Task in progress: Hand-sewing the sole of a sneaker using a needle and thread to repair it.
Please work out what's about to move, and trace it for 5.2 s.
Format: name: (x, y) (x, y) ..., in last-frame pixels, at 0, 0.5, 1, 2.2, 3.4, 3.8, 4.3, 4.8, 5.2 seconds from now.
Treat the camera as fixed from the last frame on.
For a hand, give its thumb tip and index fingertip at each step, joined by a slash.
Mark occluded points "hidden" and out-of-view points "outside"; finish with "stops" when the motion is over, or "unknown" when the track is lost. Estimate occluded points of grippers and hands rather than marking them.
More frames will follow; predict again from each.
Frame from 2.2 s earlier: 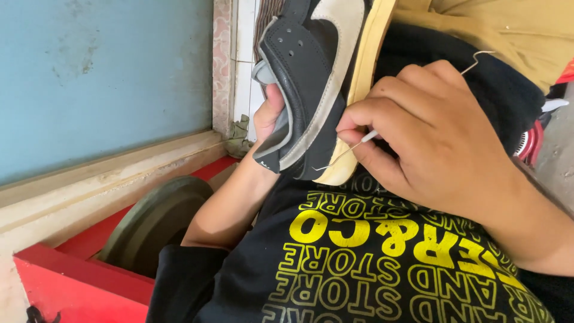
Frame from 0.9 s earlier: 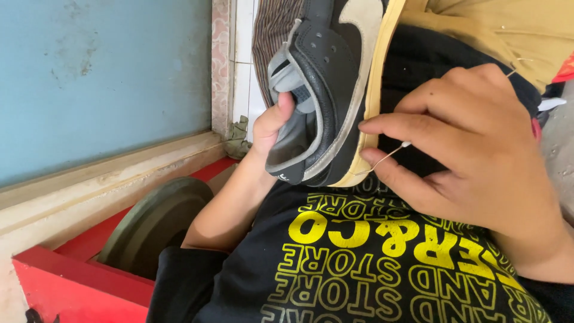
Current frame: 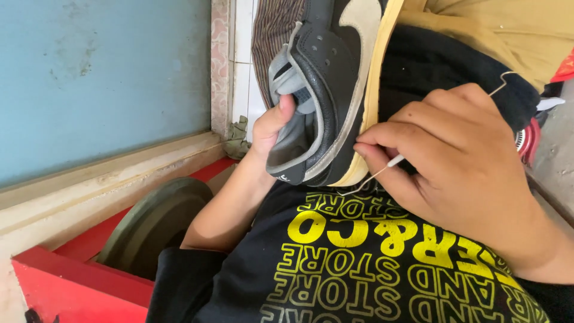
black and grey Nike sneaker: (334, 81) (335, 81) (329, 82) (321, 73) (375, 17) (517, 42) (504, 37) (491, 16) (492, 1)
double-ended metal hook pick: (429, 136) (416, 126) (463, 117) (430, 112) (541, 96) outside outside (565, 17) outside
left hand: (290, 98)/(330, 90) (291, 99)/(329, 90) (282, 95)/(317, 88) (272, 86)/(316, 72) (303, 56)/(347, 48) outside/(481, 39) (399, 57)/outside (401, 64)/outside (430, 48)/outside
right hand: (360, 141)/(374, 142) (372, 134)/(384, 142) (411, 116)/(431, 132) (383, 123)/(369, 128) (453, 102)/(487, 89) (515, 72)/outside (496, 64)/(537, 6) (485, 20)/outside (481, 0)/outside

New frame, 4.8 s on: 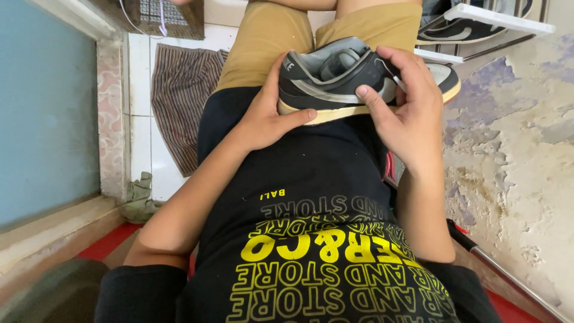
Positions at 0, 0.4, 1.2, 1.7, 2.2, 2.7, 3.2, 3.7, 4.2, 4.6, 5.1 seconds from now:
black and grey Nike sneaker: (363, 83) (362, 74) (380, 56) (387, 58) (381, 69) stops
double-ended metal hook pick: (401, 85) (395, 72) (392, 106) (408, 113) (410, 108) (407, 108) stops
left hand: (313, 113)/(288, 51) (331, 102)/(284, 49) (353, 82)/(312, 30) (369, 89)/(324, 29) (360, 102)/(319, 38) (359, 102)/(318, 39) (359, 101)/(318, 38) (359, 102)/(317, 38) (357, 100)/(315, 39) stops
right hand: (362, 85)/(379, 51) (358, 73)/(376, 39) (364, 92)/(373, 79) (383, 94)/(384, 98) (402, 111)/(398, 109) (399, 111)/(393, 110) (396, 107)/(389, 111) (393, 108)/(390, 114) (399, 106)/(394, 107) (396, 105)/(390, 109) (394, 105)/(388, 109)

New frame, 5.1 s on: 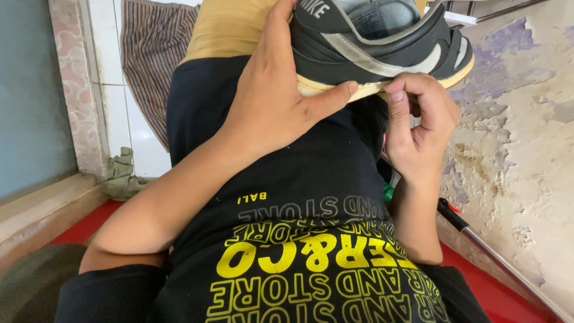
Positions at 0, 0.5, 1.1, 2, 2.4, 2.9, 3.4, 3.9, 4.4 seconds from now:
black and grey Nike sneaker: (379, 43) (379, 43) (379, 42) (384, 49) (384, 48) (384, 48) (384, 48) (379, 43) (382, 65)
double-ended metal hook pick: (411, 93) (414, 94) (410, 95) (400, 110) (405, 121) (400, 115) (396, 105) (405, 96) (405, 102)
left hand: (349, 83)/outside (349, 83)/(295, 0) (349, 82)/(294, 2) (358, 90)/(300, 5) (358, 90)/(301, 5) (362, 90)/(300, 3) (360, 94)/(304, 2) (353, 84)/(296, 4) (343, 113)/(345, 22)
right hand: (398, 86)/(389, 91) (401, 93)/(396, 94) (398, 88)/(391, 89) (373, 87)/(379, 96) (378, 95)/(381, 93) (376, 89)/(375, 95) (373, 83)/(382, 93) (384, 88)/(385, 94) (374, 86)/(388, 100)

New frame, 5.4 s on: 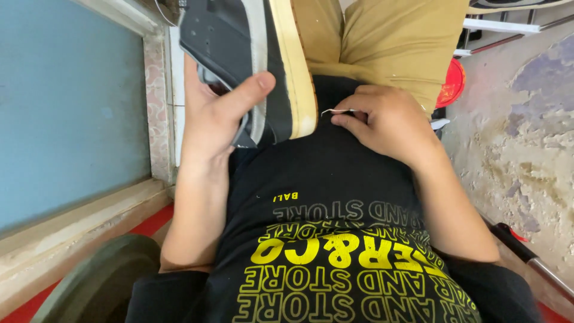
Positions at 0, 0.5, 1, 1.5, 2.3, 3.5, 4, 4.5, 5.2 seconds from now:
black and grey Nike sneaker: (251, 49) (216, 56) (157, 48) (154, 49) (159, 53) (155, 58) (172, 54) (170, 52) (177, 47)
double-ended metal hook pick: (368, 114) (434, 110) (420, 143) (422, 142) (415, 133) (417, 138) (418, 133) (417, 132) (418, 139)
left hand: (270, 78)/(227, 30) (262, 127)/(200, 67) (260, 172)/(162, 101) (273, 179)/(119, 118) (276, 184)/(103, 110) (278, 182)/(105, 116) (282, 177)/(120, 107) (282, 176)/(120, 108) (283, 172)/(118, 101)
right hand: (336, 120)/(334, 111) (418, 103)/(406, 94) (370, 148)/(342, 146) (367, 158)/(342, 145) (362, 144)/(342, 138) (388, 129)/(361, 138) (370, 130)/(345, 136) (378, 128)/(344, 136) (403, 139)/(344, 137)

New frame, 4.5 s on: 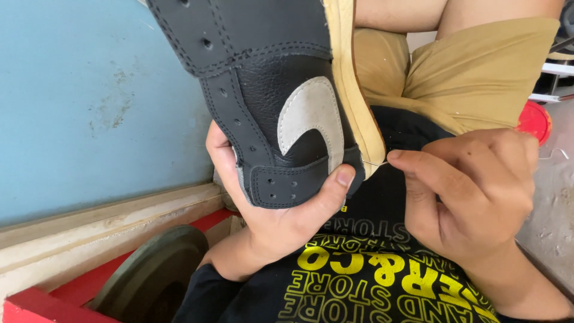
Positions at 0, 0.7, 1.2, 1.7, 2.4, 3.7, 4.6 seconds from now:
black and grey Nike sneaker: (278, 77) (281, 74) (285, 75) (287, 76) (290, 71) (290, 73) (300, 75)
left hand: (339, 173)/(237, 111) (340, 171)/(235, 107) (342, 173)/(239, 108) (341, 173)/(237, 105) (342, 169)/(246, 103) (341, 169)/(238, 108) (345, 170)/(250, 107)
right hand: (428, 151)/(395, 154) (452, 164)/(395, 156) (442, 155)/(402, 154) (467, 152)/(428, 145) (425, 150)/(400, 150) (433, 152)/(394, 153) (425, 156)/(400, 157)

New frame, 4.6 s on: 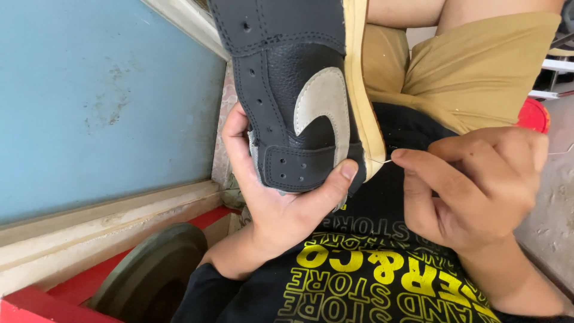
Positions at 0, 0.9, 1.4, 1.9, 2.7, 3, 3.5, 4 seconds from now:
black and grey Nike sneaker: (298, 70) (306, 70) (277, 78) (313, 73) (333, 82) (344, 88) (332, 81) (337, 85)
double-ended metal hook pick: (471, 156) (469, 158) (474, 148) (442, 157) (436, 162) (435, 158) (449, 161) (435, 175)
left hand: (343, 167)/(247, 103) (345, 163)/(252, 103) (336, 165)/(229, 112) (351, 166)/(261, 104) (364, 174)/(277, 107) (369, 179)/(284, 108) (364, 173)/(275, 105) (365, 168)/(279, 107)
right hand: (424, 153)/(399, 154) (421, 149)/(391, 145) (442, 136)/(417, 138) (380, 159)/(382, 148) (376, 156)/(392, 154) (379, 163)/(398, 158) (394, 159)/(402, 151) (386, 154)/(391, 154)

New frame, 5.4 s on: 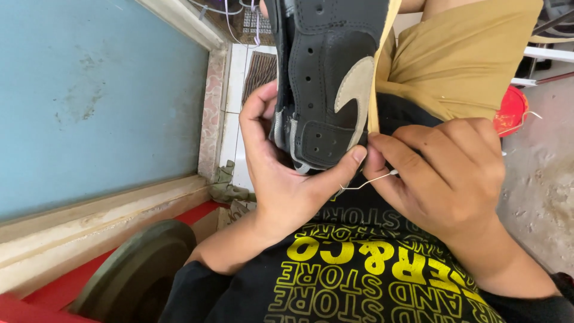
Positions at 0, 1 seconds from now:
black and grey Nike sneaker: (327, 58) (352, 71)
double-ended metal hook pick: (435, 156) (428, 140)
left hand: (354, 148)/(277, 86) (357, 164)/(289, 90)
right hand: (368, 144)/(378, 138) (391, 132)/(408, 140)

